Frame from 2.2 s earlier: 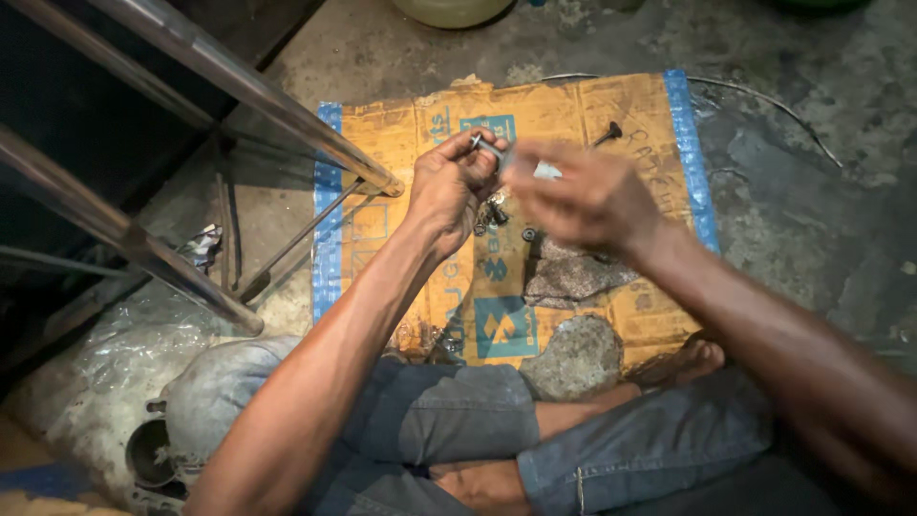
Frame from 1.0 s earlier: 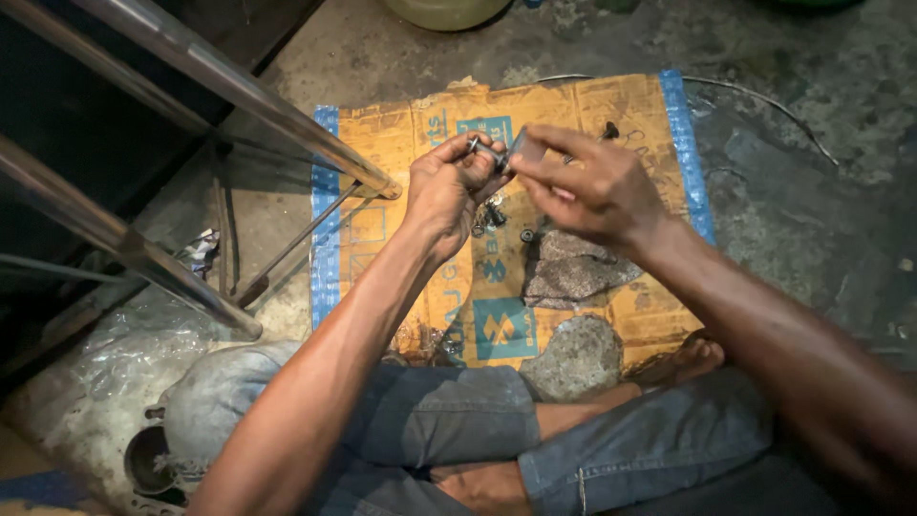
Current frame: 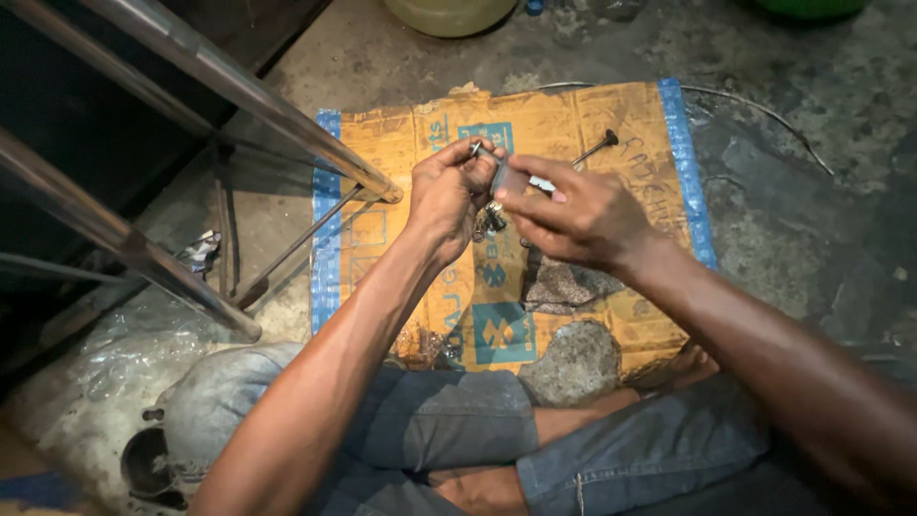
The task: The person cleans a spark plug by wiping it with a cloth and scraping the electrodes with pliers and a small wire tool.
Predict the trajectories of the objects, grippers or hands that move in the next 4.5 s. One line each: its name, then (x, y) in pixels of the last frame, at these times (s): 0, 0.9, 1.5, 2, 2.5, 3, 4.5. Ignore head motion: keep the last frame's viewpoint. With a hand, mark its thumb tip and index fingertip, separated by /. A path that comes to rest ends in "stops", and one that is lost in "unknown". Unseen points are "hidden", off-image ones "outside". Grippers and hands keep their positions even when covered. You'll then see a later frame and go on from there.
small gray piece of sandpaper: (509, 179) (524, 154) (526, 155) (516, 169) (509, 182) (527, 157) (511, 182)
right hand: (522, 216)/(508, 197) (525, 189)/(511, 175) (525, 195)/(515, 175) (525, 201)/(513, 193) (526, 214)/(511, 195) (524, 190)/(514, 181) (525, 217)/(508, 196)

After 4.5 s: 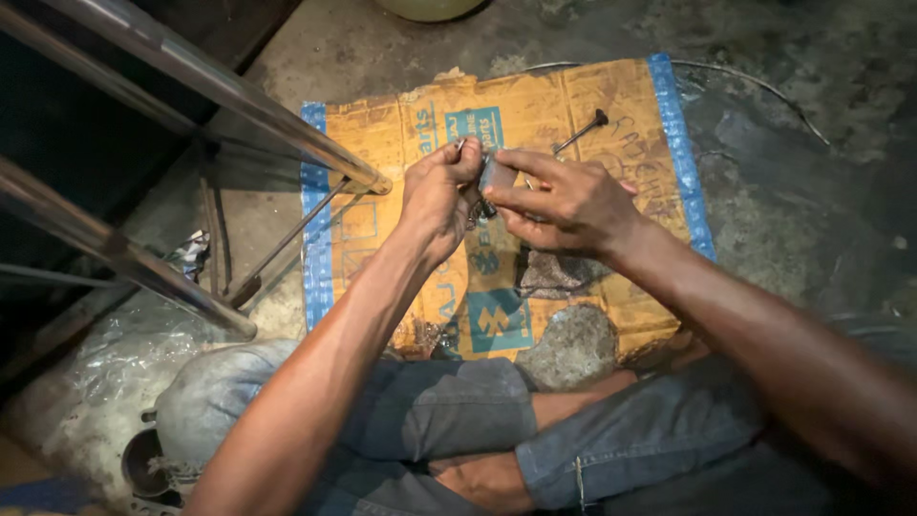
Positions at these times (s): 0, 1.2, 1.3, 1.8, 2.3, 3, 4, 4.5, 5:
spark plug: (474, 153) (477, 153) (474, 157) (477, 159) (477, 155) (479, 158) (497, 167) (500, 177) hidden
small gray piece of sandpaper: (497, 175) (515, 156) (500, 173) (507, 160) (500, 169) (542, 142) (519, 167) (515, 174) (510, 176)
left hand: (473, 146)/(480, 143) (473, 159)/(475, 145) (473, 154)/(476, 141) (473, 160)/(477, 143) (474, 153)/(481, 141) (468, 156)/(480, 141) (485, 168)/(494, 163) (493, 160)/(503, 190) (493, 164)/(503, 201)
right hand: (514, 210)/(495, 188) (517, 186)/(504, 177) (513, 197)/(502, 187) (515, 195)/(497, 180) (514, 197)/(504, 192) (538, 153)/(530, 136) (511, 178)/(509, 161) (506, 190)/(503, 168) (497, 171)/(502, 181)

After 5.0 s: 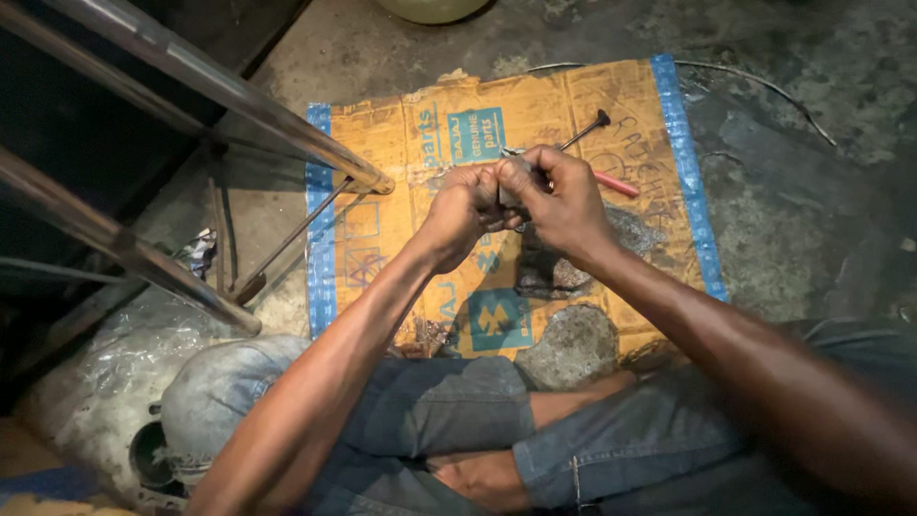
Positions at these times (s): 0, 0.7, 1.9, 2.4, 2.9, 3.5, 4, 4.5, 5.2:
small gray piece of sandpaper: (514, 173) (495, 178) (499, 174) (497, 174) (498, 179) (499, 176) (495, 175) (497, 174) (496, 188)
left hand: (498, 161)/(507, 199) (495, 190)/(500, 199) (500, 178)/(510, 194) (494, 186)/(514, 193) (498, 183)/(492, 200) stops
right hand: (501, 169)/(506, 178) (483, 192)/(495, 189) (492, 185)/(497, 191) (490, 179)/(500, 191) (487, 186)/(498, 194) (491, 180)/(502, 185) (492, 185)/(515, 195) (488, 181)/(509, 193) (483, 201)/(495, 196)

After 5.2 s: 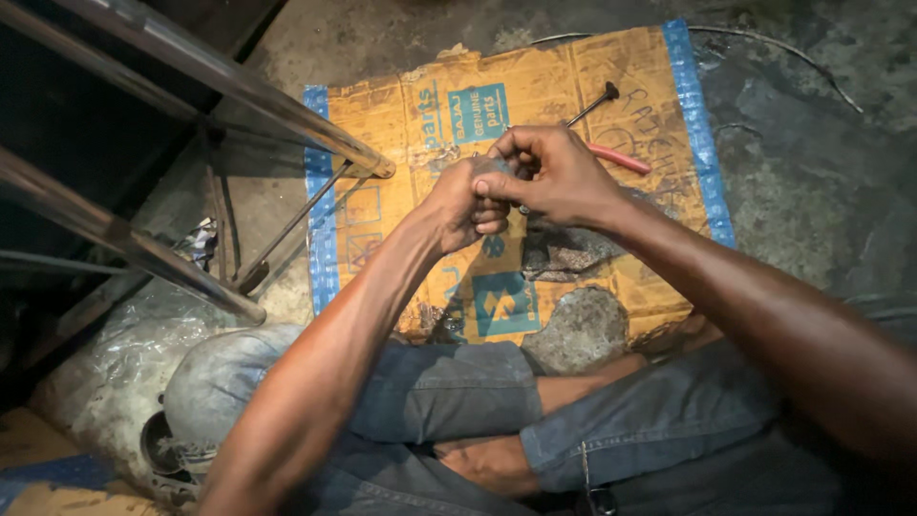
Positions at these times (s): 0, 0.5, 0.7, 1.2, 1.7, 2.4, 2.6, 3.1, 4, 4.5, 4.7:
spark plug: hidden (479, 164) (483, 165) (491, 172) (492, 170) (492, 176) (489, 179) (466, 159) (488, 180) stops
small gray piece of sandpaper: (491, 169) (524, 122) (535, 126) (505, 159) (510, 157) (508, 156) (507, 156) (506, 156) (509, 164) (511, 168) (511, 175)
left hand: (501, 167)/(491, 178) (494, 130)/(475, 173) (498, 124)/(473, 172) (496, 154)/(519, 158) (486, 134)/(486, 174) (491, 137)/(487, 184) (480, 121)/(479, 174) (467, 122)/(466, 164) (489, 138)/(487, 177) (472, 128)/(477, 180) (476, 134)/(475, 189)
right hand: (478, 184)/(491, 178) (517, 115)/(517, 131) (531, 114)/(530, 128) (500, 166)/(496, 151) (504, 165)/(498, 156) (507, 190)/(522, 178) (499, 176)/(511, 194) (507, 166)/(510, 158) (499, 187)/(504, 177) (503, 176)/(510, 186) (505, 191)/(514, 192)

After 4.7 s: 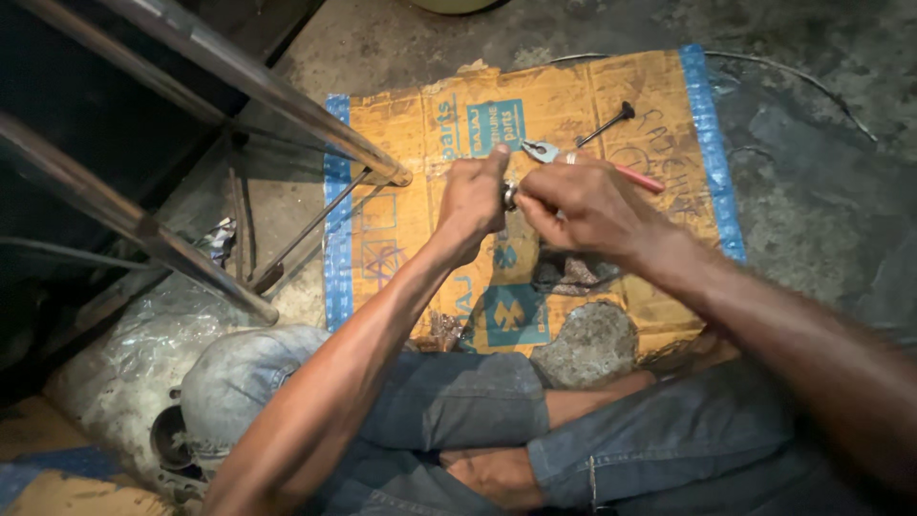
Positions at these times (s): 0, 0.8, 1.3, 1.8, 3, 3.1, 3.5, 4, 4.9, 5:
spark plug: (509, 195) (511, 209) (511, 194) (510, 198) (488, 179) (482, 178) (491, 183) (508, 198) (515, 201) (515, 191)
small gray piece of sandpaper: (532, 188) (531, 209) (540, 193) hidden (528, 172) (540, 176) (541, 177) (536, 188) (527, 205) (535, 204)
left hand: (499, 146)/(496, 200) (502, 154)/(495, 205) (503, 147)/(497, 198) (501, 151)/(494, 201) (492, 145)/(484, 184) (492, 144)/(477, 186) (499, 153)/(494, 184) (506, 160)/(505, 201) (507, 145)/(497, 194) (503, 138)/(496, 192)
right hand: (526, 203)/(535, 205) (516, 211)/(528, 230) (531, 197)/(535, 199) (528, 216)/(531, 207) (532, 169)/(544, 190) (540, 172)/(547, 194) (533, 183)/(534, 175) (524, 213)/(529, 199) (528, 201)/(528, 225) (532, 194)/(528, 215)

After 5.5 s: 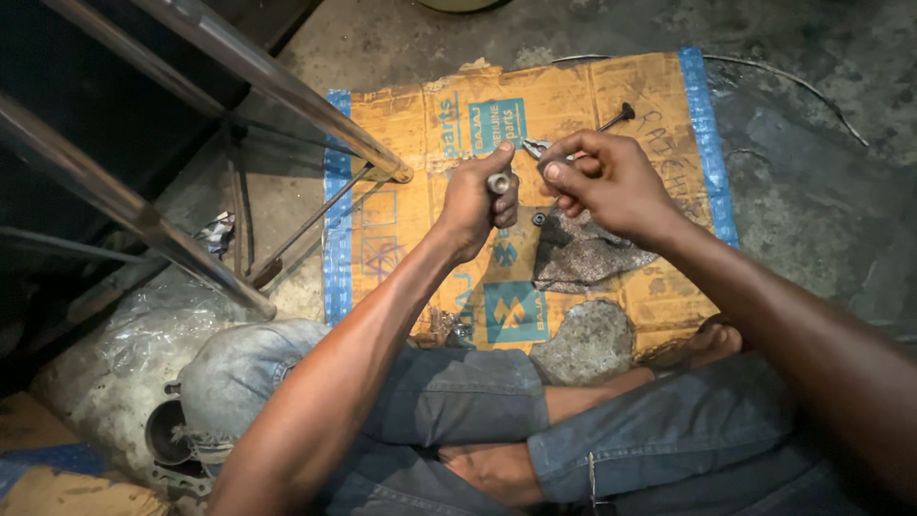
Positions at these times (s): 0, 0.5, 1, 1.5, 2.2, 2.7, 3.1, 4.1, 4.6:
spark plug: (499, 183) (519, 198) (525, 204) (534, 209) (516, 186) (528, 190) (534, 191) (528, 181) (533, 183)
small gray piece of sandpaper: (550, 166) (539, 192) (540, 197) (543, 194) (561, 161) (558, 163) (546, 179) (562, 159) (545, 169)
left hand: (505, 143)/(494, 188) (521, 145)/(503, 198) (526, 154)/(510, 209) (534, 147)/(525, 201) (518, 130)/(507, 185) (518, 172)/(504, 196) (524, 175)/(527, 199) (524, 156)/(509, 188) (526, 160)/(537, 186)
right hand: (554, 170)/(548, 165) (538, 201)/(531, 186) (554, 186)/(530, 188) (566, 177)/(532, 181) (565, 166)/(554, 144) (565, 165)/(553, 151) (565, 174)/(547, 165) (568, 146)/(558, 142) (551, 168)/(542, 157)

